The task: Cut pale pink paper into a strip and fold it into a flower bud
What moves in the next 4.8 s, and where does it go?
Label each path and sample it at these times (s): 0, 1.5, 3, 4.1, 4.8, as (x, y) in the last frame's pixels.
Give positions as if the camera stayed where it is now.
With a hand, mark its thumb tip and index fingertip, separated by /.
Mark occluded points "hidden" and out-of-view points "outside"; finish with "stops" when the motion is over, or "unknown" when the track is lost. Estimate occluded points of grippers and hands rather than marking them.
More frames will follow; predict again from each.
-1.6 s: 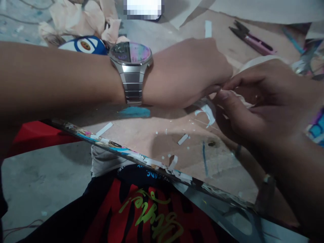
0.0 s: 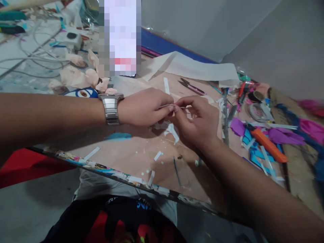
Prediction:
left hand: (176, 109)/(164, 120) (176, 109)/(166, 119) (175, 110)/(165, 118) (180, 110)/(170, 120) (182, 105)/(172, 119)

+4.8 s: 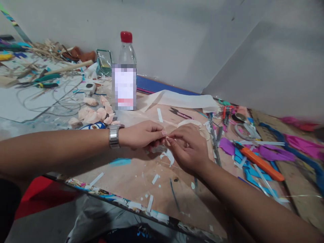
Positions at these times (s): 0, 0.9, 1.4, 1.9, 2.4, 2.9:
left hand: (169, 133)/(163, 144) (170, 135)/(161, 148) (166, 134)/(157, 145) (169, 139)/(159, 145) (168, 138)/(164, 141) (170, 139)/(164, 137)

